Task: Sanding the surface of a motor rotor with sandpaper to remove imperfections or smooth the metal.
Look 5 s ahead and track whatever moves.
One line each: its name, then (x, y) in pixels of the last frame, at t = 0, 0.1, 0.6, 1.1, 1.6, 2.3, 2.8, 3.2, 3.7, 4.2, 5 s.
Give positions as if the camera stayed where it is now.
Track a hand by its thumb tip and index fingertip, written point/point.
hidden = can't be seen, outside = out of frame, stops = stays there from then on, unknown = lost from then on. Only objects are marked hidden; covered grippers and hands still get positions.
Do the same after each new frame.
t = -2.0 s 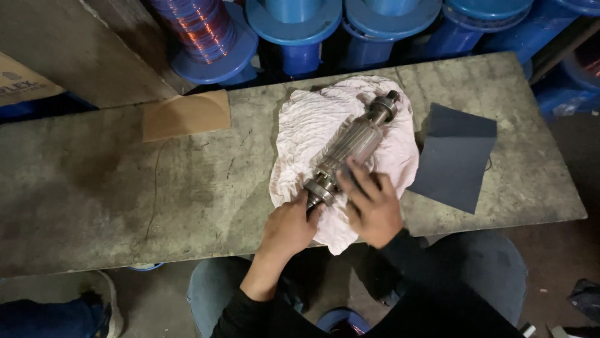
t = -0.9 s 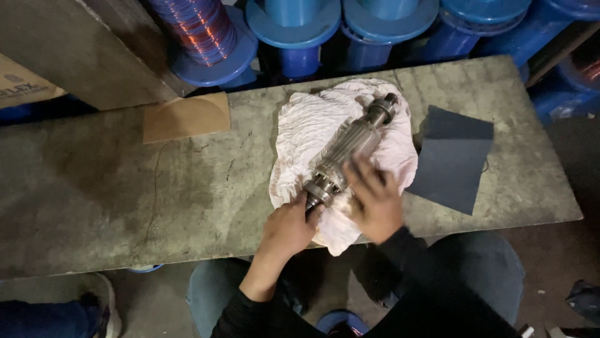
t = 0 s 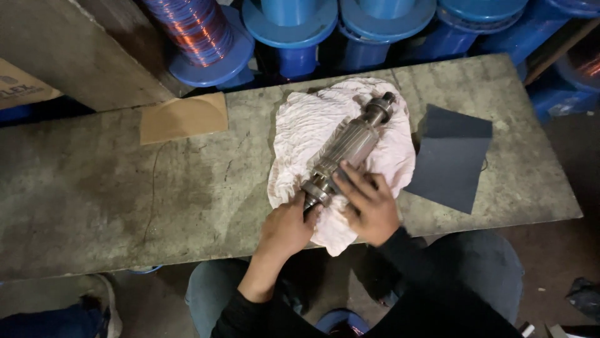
small dark sandpaper piece: (344, 177) (358, 162) (362, 151) hidden hidden (361, 155) (354, 163) (348, 169) (342, 177) hidden hidden
right hand: (344, 203)/(334, 176) (357, 182)/(346, 157) (361, 167)/(356, 138) (354, 188)/(356, 151) (337, 208)/(343, 164) (347, 174)/(360, 135) (336, 200)/(344, 158) (342, 196)/(349, 156) (335, 209)/(336, 170) (350, 183)/(355, 145) (344, 185)/(350, 151)

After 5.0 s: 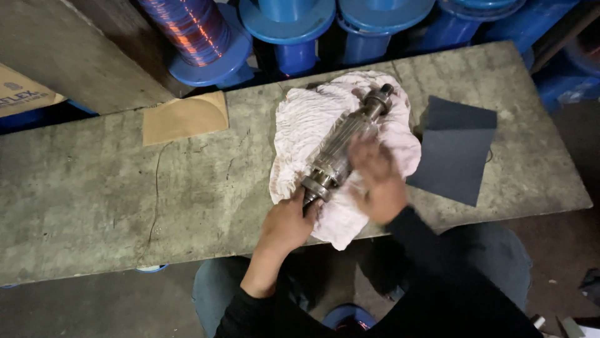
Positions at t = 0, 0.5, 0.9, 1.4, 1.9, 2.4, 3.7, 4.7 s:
small dark sandpaper piece: hidden (358, 151) (353, 159) (350, 162) (347, 164) (344, 167) (347, 164) hidden
right hand: (344, 181)/(349, 147) (353, 168)/(353, 137) (347, 178)/(347, 144) (328, 195)/(342, 154) (319, 218)/(327, 173) (333, 193)/(339, 153) (336, 187)/(343, 149) (331, 198)/(337, 158)

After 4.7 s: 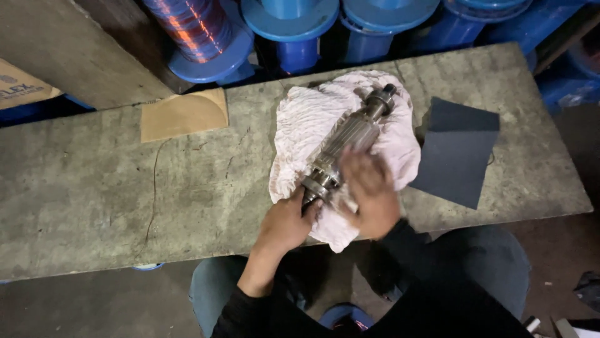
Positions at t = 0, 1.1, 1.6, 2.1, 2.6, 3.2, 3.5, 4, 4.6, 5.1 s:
small dark sandpaper piece: hidden hidden (343, 169) (332, 179) (342, 173) (339, 178) (336, 180) (337, 180) (346, 165) (362, 152)
right hand: (333, 198)/(339, 158) (327, 214)/(328, 169) (336, 200)/(341, 155) (336, 211)/(319, 177) (348, 191)/(338, 155) (348, 193)/(335, 160) (345, 196)/(327, 165) (348, 193)/(330, 166) (355, 179)/(345, 151) (365, 169)/(356, 141)

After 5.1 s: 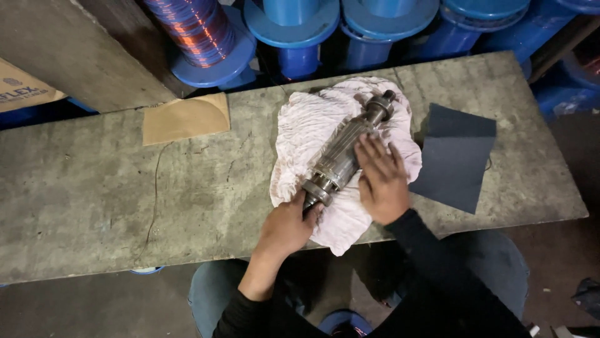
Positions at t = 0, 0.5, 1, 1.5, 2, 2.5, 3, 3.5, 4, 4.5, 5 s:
small dark sandpaper piece: (361, 156) (360, 154) (359, 152) (359, 150) (359, 150) (360, 149) (360, 149) (355, 156) (350, 164) (345, 171) (360, 161)
left hand: (323, 209)/(306, 196) (322, 208)/(305, 194) (320, 204)/(306, 190) (310, 196)/(307, 197) (312, 197)/(306, 196) (312, 196)/(307, 200) (312, 197)/(308, 203) (317, 203)/(303, 193) (319, 203)/(303, 191) (325, 213)/(306, 202) (327, 215)/(309, 208)
right hand: (364, 172)/(356, 144) (350, 191)/(342, 161) (350, 194)/(339, 163) (360, 173)/(354, 141) (347, 197)/(342, 161) (342, 204)/(334, 169) (354, 181)/(356, 137) (348, 190)/(350, 145) (335, 212)/(319, 178) (347, 193)/(336, 164) (359, 180)/(353, 145)

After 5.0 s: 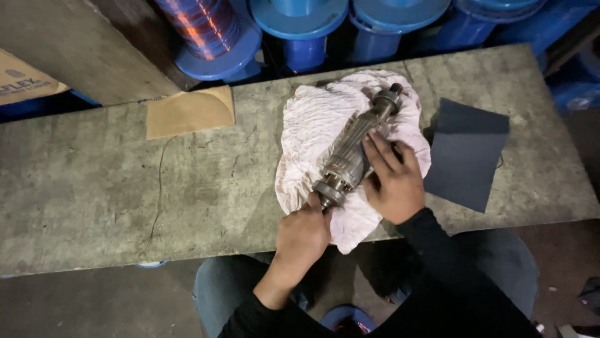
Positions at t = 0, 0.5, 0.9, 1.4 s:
small dark sandpaper piece: (368, 158) (354, 177) (348, 181) (350, 176)
right hand: (367, 177)/(362, 141) (356, 198)/(347, 166) (351, 205)/(341, 170) (356, 196)/(345, 166)

